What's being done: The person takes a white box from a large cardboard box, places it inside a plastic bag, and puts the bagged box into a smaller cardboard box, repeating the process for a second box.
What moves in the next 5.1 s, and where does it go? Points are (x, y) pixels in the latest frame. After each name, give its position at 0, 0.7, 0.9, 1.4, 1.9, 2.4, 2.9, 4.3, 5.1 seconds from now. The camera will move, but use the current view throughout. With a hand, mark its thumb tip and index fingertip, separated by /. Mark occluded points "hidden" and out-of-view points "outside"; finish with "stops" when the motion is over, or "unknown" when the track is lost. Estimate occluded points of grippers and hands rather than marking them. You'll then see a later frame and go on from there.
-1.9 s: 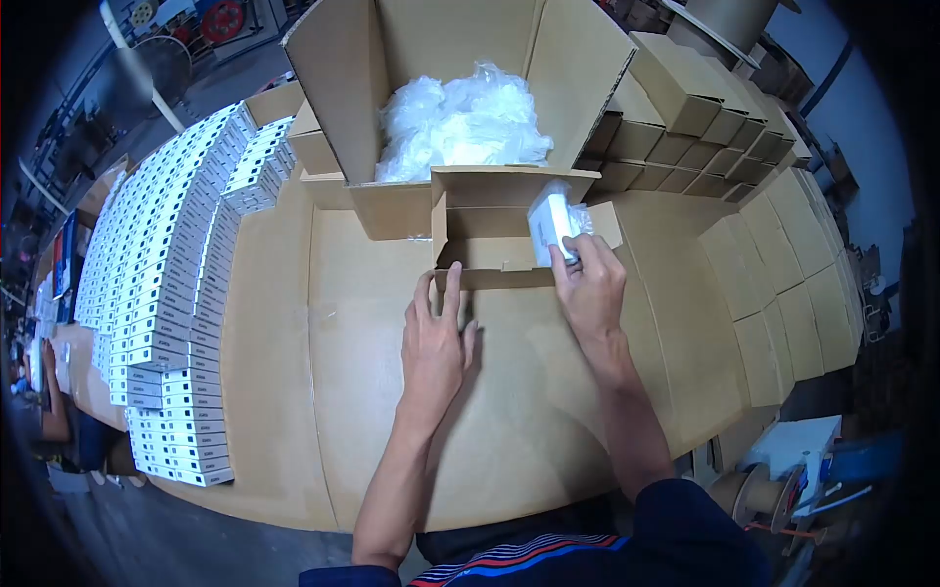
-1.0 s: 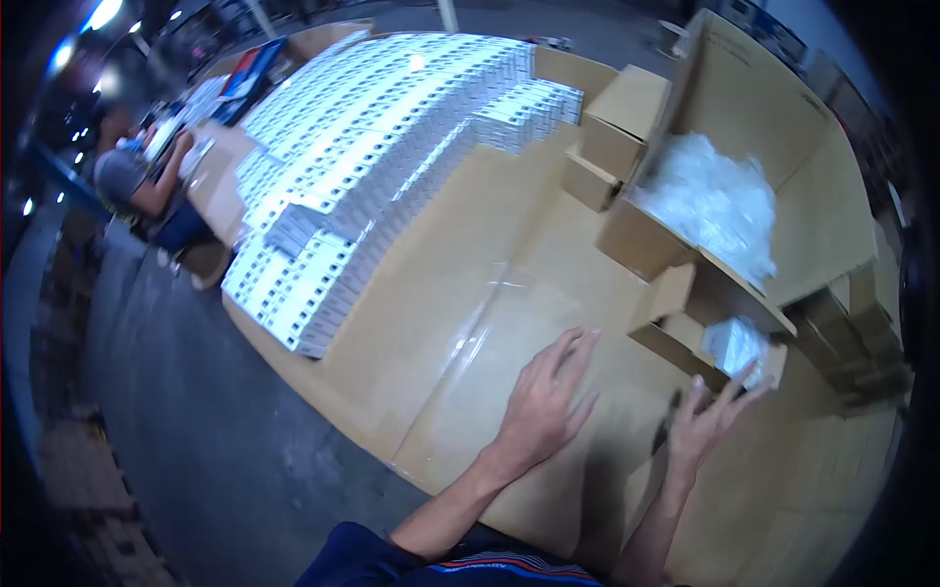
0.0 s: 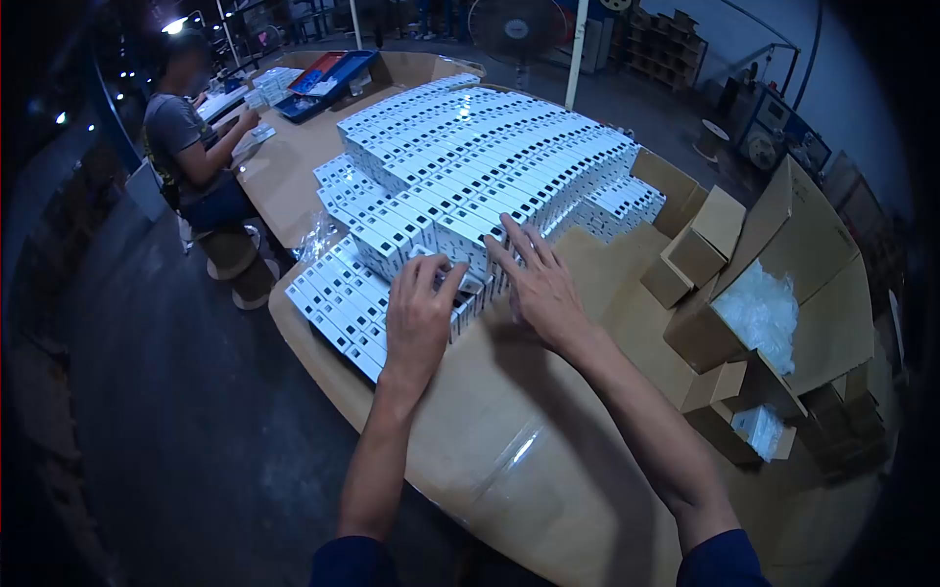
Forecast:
white box with logo: (458, 283) (716, 380) (812, 354) (836, 324) (806, 387) (718, 502) (721, 501) (719, 498) (755, 500)
clear plastic bag: hidden hidden hidden (782, 320) (771, 394) (703, 489) (706, 500) (697, 494) (677, 514)
left hand: (448, 294)/(462, 267) (686, 420)/(696, 405) (771, 352)/(771, 346) (776, 326)/(772, 310) (769, 402)/(769, 375) (704, 453)/(702, 451) (719, 493)/(742, 475) (689, 511)/(694, 468) (682, 518)/(682, 494)
right hand: (517, 285)/(490, 239) (713, 386)/(707, 370) (804, 374)/(803, 359) (825, 330)/(825, 317) (790, 402)/(787, 403) (705, 508)/(701, 497) (700, 515)/(701, 510) (702, 510)/(701, 502) (750, 518)/(760, 511)

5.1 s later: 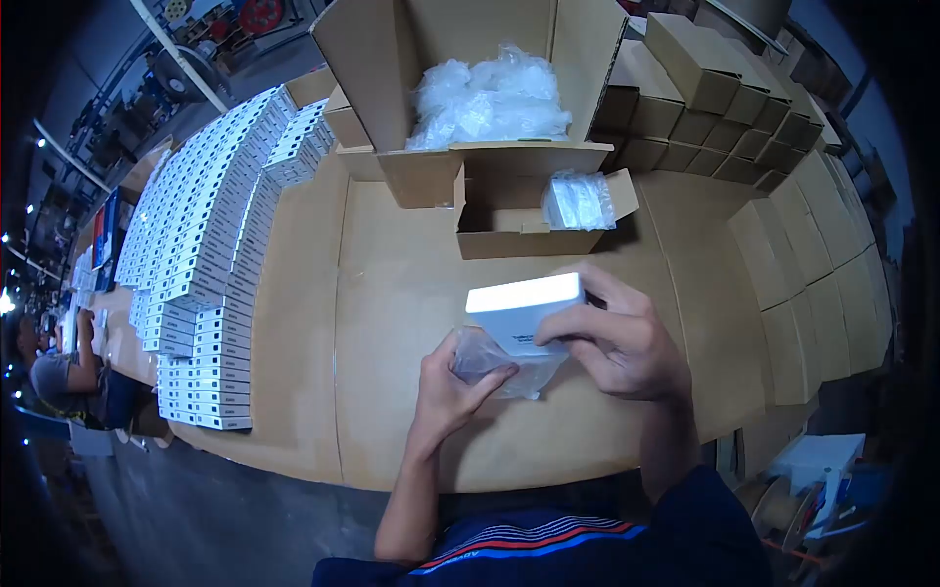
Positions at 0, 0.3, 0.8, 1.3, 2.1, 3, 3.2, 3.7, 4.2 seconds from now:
white box with logo: (524, 316) (510, 301) (519, 275) (518, 286) (493, 314) (511, 377) (514, 386) (512, 350) (509, 347)
clear plastic bag: (502, 367) (512, 367) (507, 366) (505, 365) (493, 356) (507, 371) (509, 382) (505, 345) (497, 347)
left hand: (513, 368)/(491, 343) (518, 371)/(494, 339) (518, 375)/(498, 341) (517, 379)/(497, 343) (459, 341)/(474, 333) (460, 368)/(459, 329) (498, 375)/(500, 351) (465, 329)/(487, 331) (501, 364)/(462, 298)
right hand: (564, 334)/(545, 327) (541, 313)/(521, 310) (548, 285)/(540, 274) (549, 303)/(541, 290) (541, 309)/(531, 285) (527, 375)/(532, 335) (521, 386)/(519, 367) (525, 370)/(520, 343) (520, 366)/(514, 336)

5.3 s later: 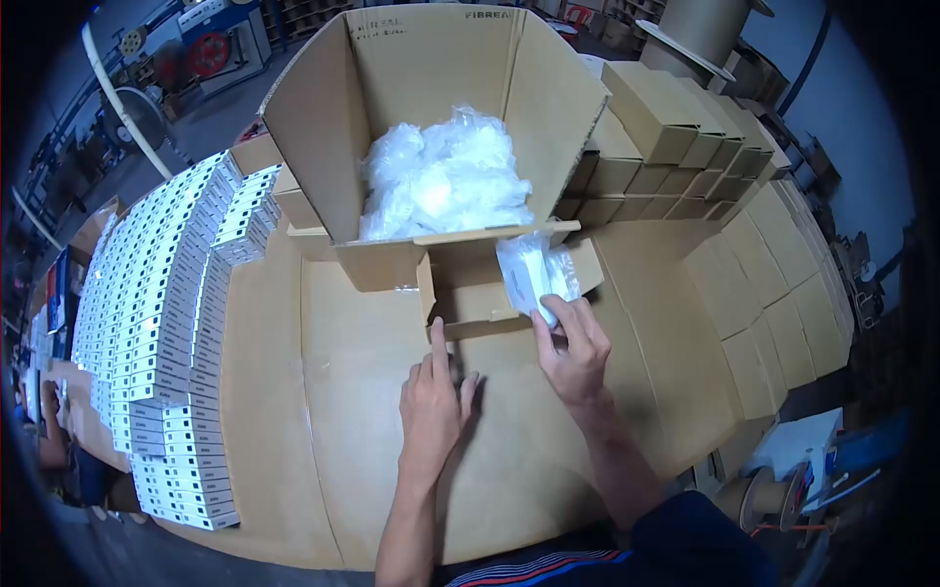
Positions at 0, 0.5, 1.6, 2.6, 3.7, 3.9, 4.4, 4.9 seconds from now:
white box with logo: (533, 279) (514, 282) stops
clear plastic bag: (529, 273) (510, 281) stops
white box with logo: hidden hidden (147, 418) (460, 143) (512, 98) (505, 93) (534, 248) (513, 392)
clear plastic bag: hidden hidden hidden hidden (454, 127) (442, 120) (455, 273) (471, 447)
left hand: (471, 378)/(436, 323) (464, 373)/(432, 320) (163, 429)/(140, 403) (380, 215)/(371, 202) (413, 127)/(408, 136) (395, 99)/(401, 117) (373, 253)/(403, 264) (463, 442)/(450, 438)
right hand: (537, 317)/(545, 301) (525, 303)/(528, 301) (201, 383)/(156, 371) (460, 185)/(442, 173) (490, 107)/(492, 116) (482, 107)/(487, 123) (512, 295)/(520, 286) (499, 430)/(506, 423)

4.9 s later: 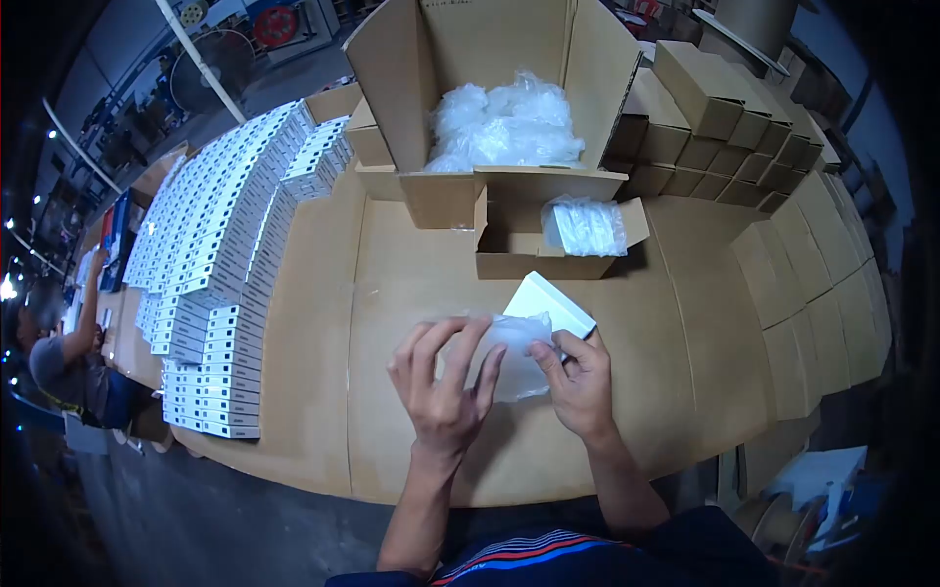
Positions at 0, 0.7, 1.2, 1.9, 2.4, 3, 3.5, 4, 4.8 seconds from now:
white box with logo: (548, 313) (542, 359) (576, 336) (522, 328) (487, 348) (506, 365) (513, 358) (507, 370) (501, 380)
clear plastic bag: (499, 357) (484, 374) (500, 360) (504, 381) (493, 380) (500, 363) (507, 352) (508, 359) (497, 380)
left hand: (491, 345)/(479, 332) (444, 325)/(435, 327) (524, 393)/(494, 348) (516, 401)/(488, 367) (452, 374)/(473, 360) (455, 368)/(462, 331) (488, 364)/(485, 334) (478, 349)/(487, 335) (486, 391)/(490, 368)
right hand: (529, 348)/(537, 346) (522, 396)/(531, 387) (569, 375)/(563, 352) (542, 328)/(557, 295) (511, 317)/(512, 299) (550, 350)/(545, 342) (533, 366)/(549, 352) (526, 371)/(525, 353) (519, 394)/(512, 365)

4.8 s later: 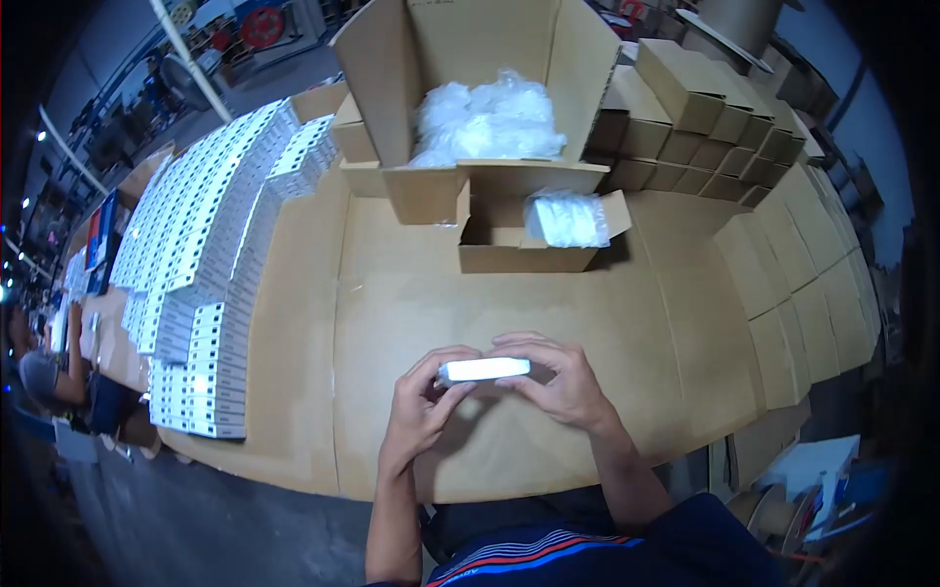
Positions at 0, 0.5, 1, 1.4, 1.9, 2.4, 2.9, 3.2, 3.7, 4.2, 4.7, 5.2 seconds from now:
white box with logo: (486, 370) (570, 230) (537, 214) (534, 223) stops
clear plastic bag: (482, 370) (563, 224) (533, 209) (528, 221) stops
white box with logo: hidden hidden hidden hidden hidden (183, 294) (191, 309) (187, 313) (367, 199) (540, 59) (522, 77) (520, 72)
clear plastic bag: hidden hidden hidden hidden hidden hidden hidden hidden hidden hidden (471, 81) (465, 128)
left hand: (471, 381)/(474, 357) (513, 293)/(505, 243) (509, 286)/(523, 250) (509, 302)/(523, 259) (369, 334)/(352, 301) (196, 310)/(171, 284) (194, 316)/(181, 296) (196, 336)/(181, 321) (344, 253)/(323, 237) (473, 155)/(468, 143) (456, 92)/(440, 96) (438, 112)/(432, 112)
right hand: (504, 383)/(496, 353) (584, 259)/(595, 244) (541, 235)/(551, 225) (533, 231)/(541, 229) (487, 235)/(488, 199) (227, 283)/(195, 264) (234, 282)/(198, 260) (225, 281)/(191, 245) (375, 217)/(355, 214) (530, 87)/(517, 71) (491, 90)/(498, 88) (510, 99)/(515, 102)

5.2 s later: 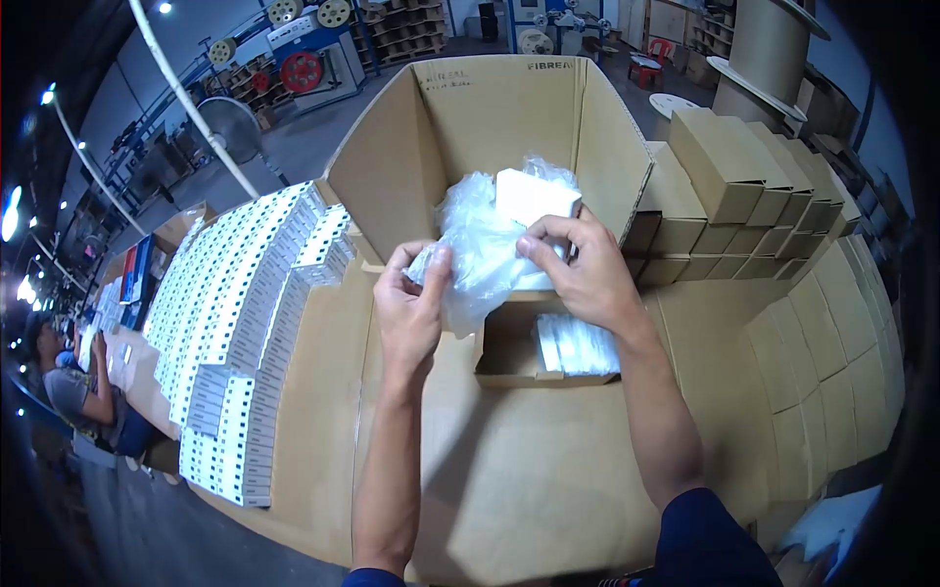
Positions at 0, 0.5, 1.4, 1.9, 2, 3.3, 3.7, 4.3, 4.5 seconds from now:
white box with logo: (535, 205) (513, 450) (517, 484) (535, 485) (533, 487) (537, 464) (456, 476) (463, 466) (475, 453)
clear plastic bag: (473, 276) (469, 457) (483, 506) (482, 527) (483, 528) (483, 498) stops
left hand: (445, 256)/(440, 250) (423, 472)/(411, 474) (490, 515)/(473, 510) (462, 484)/(466, 461) (467, 487)/(472, 460) (485, 521)/(467, 498) (486, 510)/(469, 484) (445, 482)/(461, 465) (436, 475)/(457, 460)
right hand: (522, 244)/(528, 242) (493, 474)/(494, 456) (506, 516)/(511, 508) (521, 517)/(525, 507) (519, 519)/(524, 508) (549, 478)/(587, 440) (503, 484)/(468, 494) (488, 453)/(465, 446) (505, 466)/(509, 417)

